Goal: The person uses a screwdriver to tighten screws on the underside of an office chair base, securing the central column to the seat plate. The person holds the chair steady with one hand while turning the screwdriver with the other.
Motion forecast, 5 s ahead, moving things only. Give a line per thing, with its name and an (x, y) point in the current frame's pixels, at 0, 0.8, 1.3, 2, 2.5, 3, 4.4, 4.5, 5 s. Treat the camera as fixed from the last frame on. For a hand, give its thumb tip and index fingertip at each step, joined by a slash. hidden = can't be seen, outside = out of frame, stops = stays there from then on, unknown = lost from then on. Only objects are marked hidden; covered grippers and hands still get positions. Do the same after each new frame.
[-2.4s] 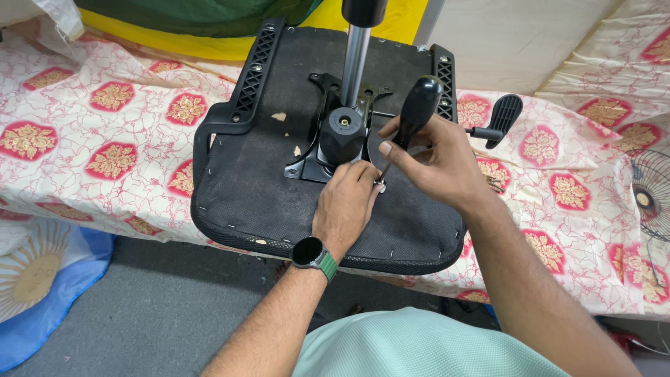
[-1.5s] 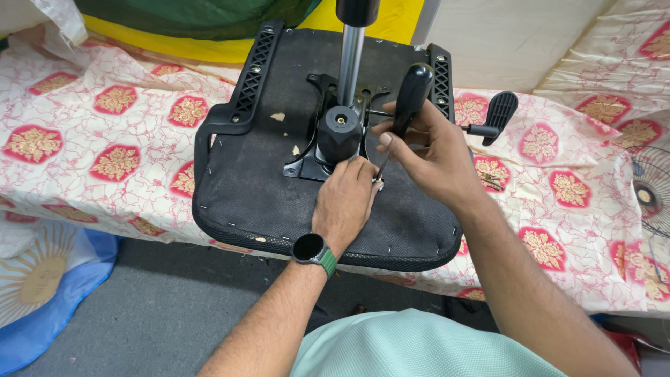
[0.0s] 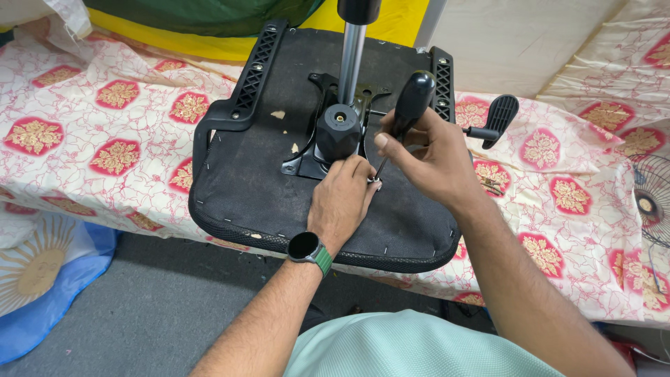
black-handled screwdriver: (404, 118) (398, 113) (389, 115) (406, 129) (400, 117) (394, 118) (383, 121) (387, 118) (383, 115)
right hand: (381, 141)/(389, 123) (377, 139)/(386, 119) (380, 143)/(394, 114) (377, 151)/(377, 138) (380, 144)/(379, 130) (372, 145)/(381, 123) (360, 141)/(379, 128) stops

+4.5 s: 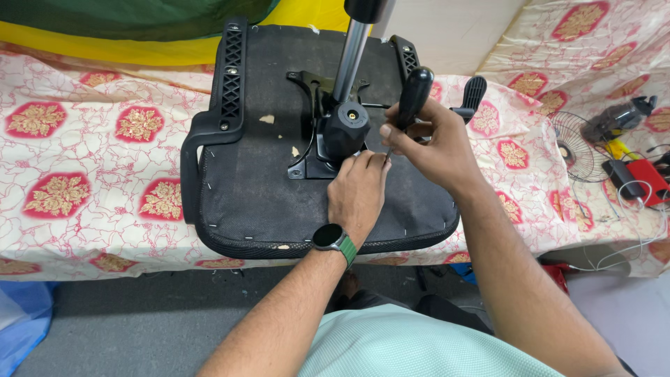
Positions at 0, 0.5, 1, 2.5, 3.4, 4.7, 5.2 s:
black-handled screwdriver: (406, 109) (398, 106) (406, 104) (392, 110) (411, 108) (413, 120) (411, 113)
right hand: (385, 133)/(392, 114) (380, 134)/(389, 116) (390, 132)/(389, 113) (382, 139)/(391, 117) (390, 135)/(392, 111) (398, 143)/(394, 111) (386, 130)/(398, 116)

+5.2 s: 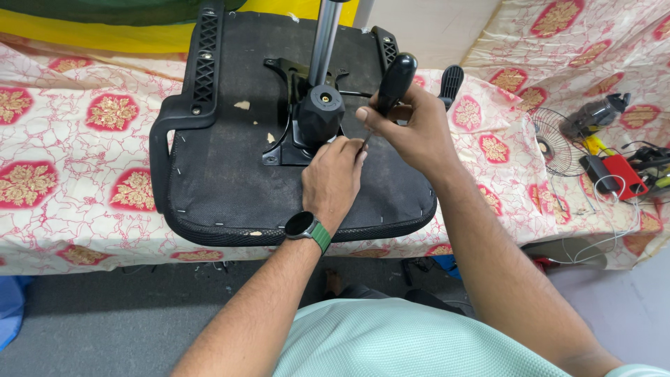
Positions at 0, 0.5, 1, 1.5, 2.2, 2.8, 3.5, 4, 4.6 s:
right hand: (361, 114)/(375, 101) (365, 120)/(379, 102) (364, 121)/(372, 94) (372, 118)/(374, 88) (358, 115)/(368, 108) (362, 122)/(383, 107) (362, 123)/(381, 114) (363, 129)/(377, 112) (365, 125)/(374, 108)

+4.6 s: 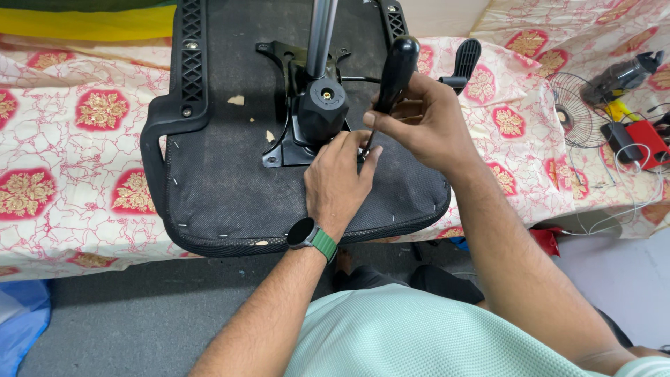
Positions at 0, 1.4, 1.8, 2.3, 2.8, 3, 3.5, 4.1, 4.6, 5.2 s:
black-handled screwdriver: (388, 90) (385, 93) (401, 99) (392, 95) (397, 99) (401, 95) (396, 90) (398, 89) (401, 87) (409, 88)
left hand: (377, 151)/(365, 140) (375, 150)/(364, 133) (374, 151)/(370, 138) (377, 153)/(366, 137) (373, 152)/(370, 140) (376, 152)/(369, 138) (373, 150)/(369, 140) (352, 146)/(363, 131) (331, 140)/(298, 116) (343, 136)/(294, 101)
right hand: (369, 119)/(378, 98) (370, 122)/(386, 97) (377, 123)/(374, 91) (372, 126)/(383, 105) (381, 126)/(374, 98) (381, 124)/(380, 102) (379, 125)/(379, 98) (369, 118)/(388, 88) (394, 100)/(388, 79) (385, 107)/(439, 17)

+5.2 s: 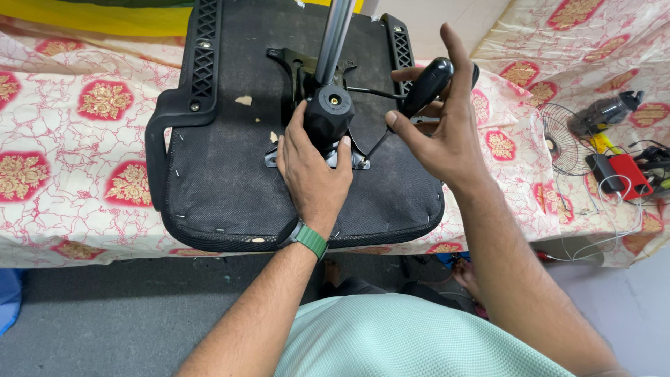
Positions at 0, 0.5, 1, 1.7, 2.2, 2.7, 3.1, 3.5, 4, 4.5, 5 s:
black-handled screwdriver: (414, 101) (411, 115) (408, 107) (407, 108) (403, 108) (403, 102) (404, 102) (397, 104) (396, 105) (400, 108) (400, 111)
right hand: (390, 117)/(445, 37) (416, 117)/(430, 39) (429, 93)/(430, 35) (418, 83)/(428, 32) (405, 87)/(418, 32) (413, 83)/(421, 32) (416, 88)/(420, 36) (408, 92)/(414, 35) (414, 87)/(413, 37) (407, 90)/(435, 58) (408, 93)/(421, 52)

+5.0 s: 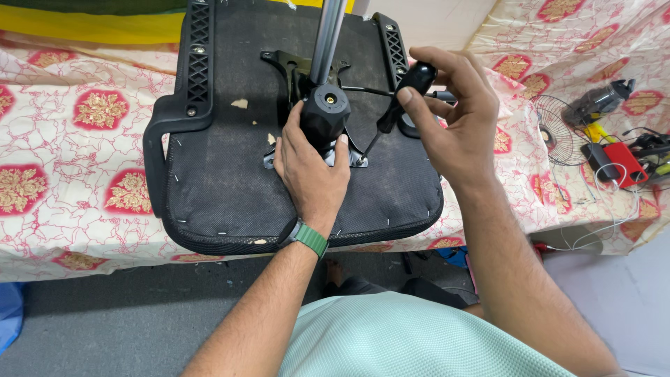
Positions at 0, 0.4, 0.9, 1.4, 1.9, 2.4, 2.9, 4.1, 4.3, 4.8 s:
left hand: (343, 141)/(299, 106) (343, 141)/(299, 106) (342, 142)/(298, 106) (344, 142)/(300, 107) (342, 141)/(299, 107) (342, 141)/(299, 105) (342, 140)/(299, 106) (363, 157)/(364, 144) (371, 154)/(366, 144) (372, 160)/(360, 156)
right hand: (404, 89)/(415, 49) (410, 83)/(419, 46) (408, 77)/(407, 42) (399, 88)/(405, 35) (421, 84)/(424, 32) (411, 92)/(415, 47) (403, 89)/(412, 50) (412, 88)/(410, 48) (410, 92)/(411, 52) (407, 107)/(418, 66)

